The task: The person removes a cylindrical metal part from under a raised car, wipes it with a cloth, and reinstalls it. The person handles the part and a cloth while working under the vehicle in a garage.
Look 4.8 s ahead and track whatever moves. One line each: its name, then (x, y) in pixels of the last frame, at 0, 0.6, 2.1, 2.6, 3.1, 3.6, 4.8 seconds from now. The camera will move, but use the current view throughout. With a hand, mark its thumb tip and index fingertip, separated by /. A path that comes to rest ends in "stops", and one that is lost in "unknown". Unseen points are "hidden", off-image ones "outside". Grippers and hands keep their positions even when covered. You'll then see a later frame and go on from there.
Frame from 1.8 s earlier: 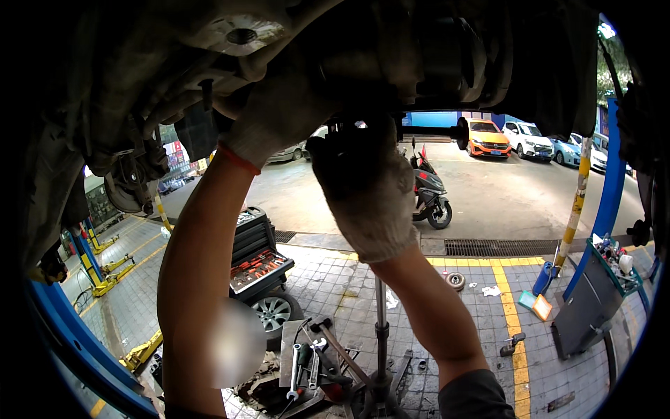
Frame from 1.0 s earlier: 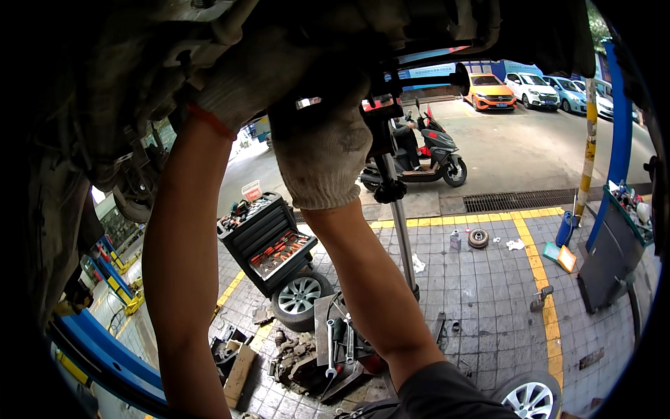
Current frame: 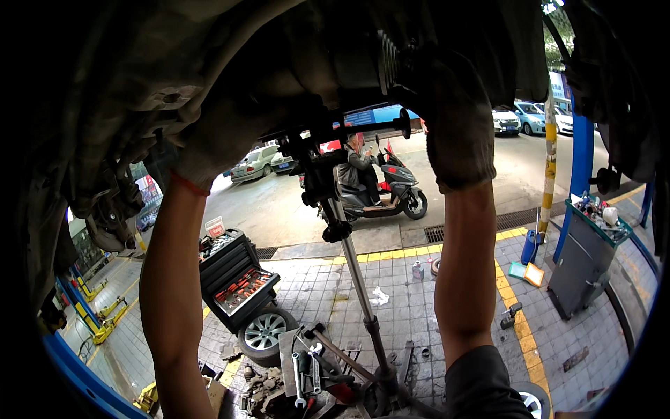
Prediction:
right hand: (417, 80)/(422, 48) (417, 74)/(414, 46) (389, 85)/(399, 46) (415, 81)/(404, 40) (422, 57)/(417, 56) (431, 60)/(424, 47) (422, 50)/(412, 40)

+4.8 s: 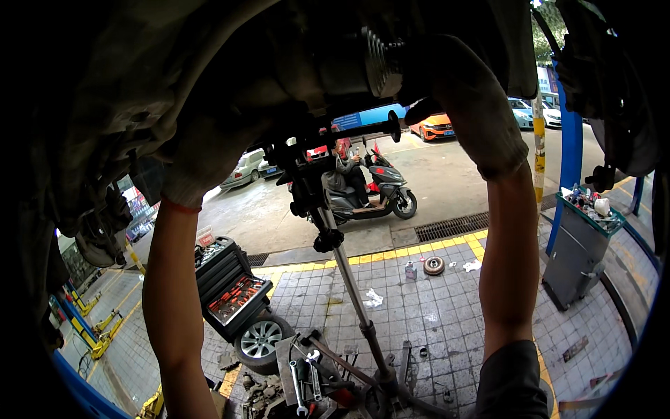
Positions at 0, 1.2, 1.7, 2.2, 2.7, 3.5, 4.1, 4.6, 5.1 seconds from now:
cylindrical metal drivetrain part with ribbed end: (314, 71) (317, 68) (315, 67) (319, 74) (320, 69) (324, 69) (322, 67) (328, 75) (330, 72)
right hand: (414, 50)/(402, 40) (418, 57)/(410, 22) (414, 47)/(409, 23) (423, 62)/(407, 32) (421, 47)/(411, 23) (419, 64)/(410, 23) (426, 68)/(416, 28) (438, 48)/(425, 28) (443, 63)/(420, 27)

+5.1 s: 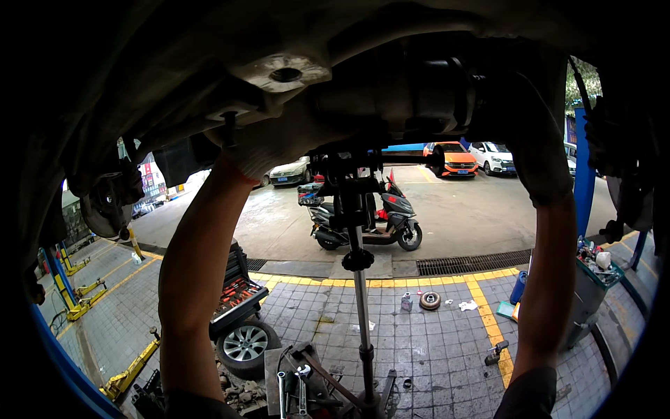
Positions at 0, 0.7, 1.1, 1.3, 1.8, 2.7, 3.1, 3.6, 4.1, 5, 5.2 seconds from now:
cylindrical metal drivetrain part with ribbed end: (400, 96) (390, 95) (393, 93) (391, 93) (389, 95) (386, 102) (388, 97) (391, 94) (387, 94) (387, 85) (384, 85)
left hand: (330, 102)/(320, 61) (340, 108)/(332, 63) (337, 111)/(332, 67) (337, 111)/(331, 67) (336, 110)/(331, 67) (336, 108)/(331, 67) (336, 110)/(333, 70) stops
right hand: (499, 111)/(489, 74) (486, 106)/(486, 68) (486, 102)/(485, 73) (493, 100)/(491, 66) (488, 105)/(481, 80) (422, 129)/(428, 60) (429, 107)/(427, 43) (425, 98)/(420, 48) (422, 96)/(417, 47) (435, 110)/(451, 56) (455, 104)/(460, 59)

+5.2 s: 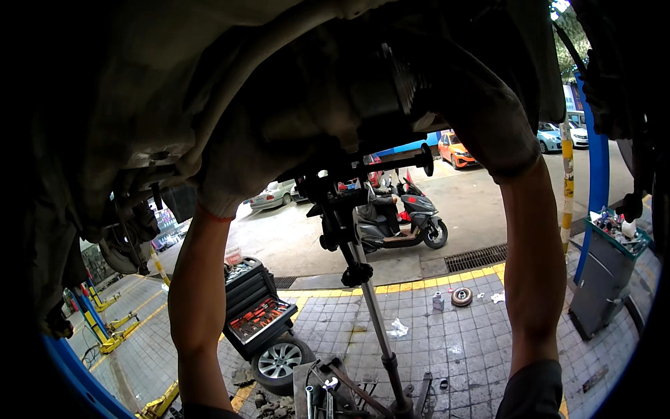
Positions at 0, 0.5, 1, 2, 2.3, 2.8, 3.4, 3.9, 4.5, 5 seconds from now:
left hand: (302, 131)/(292, 92) (302, 135)/(294, 98) (300, 138)/(293, 102) (302, 135)/(294, 101) (300, 134)/(292, 100) (300, 133)/(292, 99) (302, 132)/(293, 101) (300, 131)/(292, 100) (299, 132)/(289, 102) (296, 140)/(290, 111)
right hand: (418, 97)/(406, 47) (426, 83)/(419, 44) (431, 93)/(426, 33) (429, 94)/(427, 39) (425, 98)/(426, 41) (430, 96)/(421, 44) (452, 87)/(434, 50) (436, 58)/(416, 47) (439, 45)/(414, 41) (437, 49)/(412, 60)

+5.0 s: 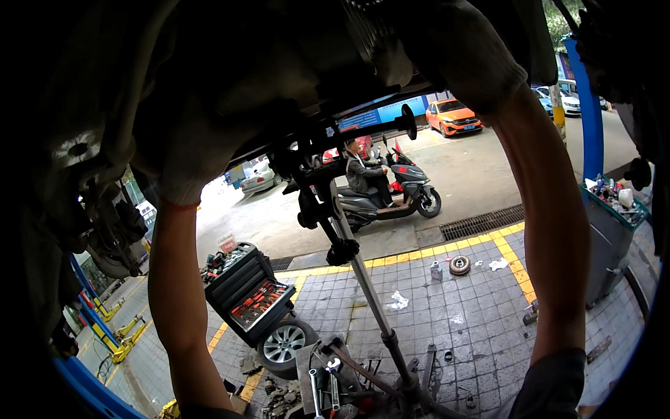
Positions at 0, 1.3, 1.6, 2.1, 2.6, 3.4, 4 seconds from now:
cylindrical metal drivetrain part with ribbed end: (304, 63) (314, 70) (314, 67) (305, 66) (304, 67) (300, 67) (219, 61)
left hand: (261, 114)/(252, 84) (229, 122)/(214, 94) (224, 122)/(210, 86) (226, 127)/(208, 91) (224, 129)/(206, 91) (231, 114)/(220, 78) (184, 130)/(187, 96)
right hand: outside/(378, 11) (442, 33)/outside (415, 34)/outside (411, 33)/outside (395, 24)/(381, 3) (378, 34)/(346, 5) (499, 216)/(492, 194)

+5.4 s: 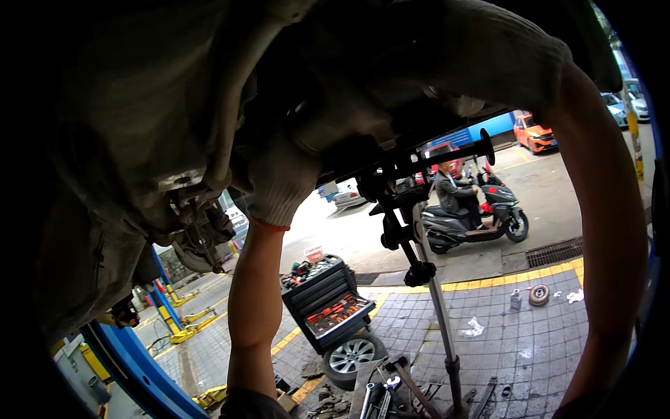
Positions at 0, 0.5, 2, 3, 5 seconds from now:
cylindrical metal drivetrain part with ribbed end: (361, 94) (380, 103) (380, 96) (379, 95) hidden
left hand: (319, 140)/(299, 107) (324, 136)/(304, 101) (316, 131)/(298, 113) (321, 124)/(299, 110) unknown
right hand: (378, 87)/(389, 59) (391, 80)/(403, 76) (423, 54)/(419, 18) (435, 36)/(428, 39) unknown

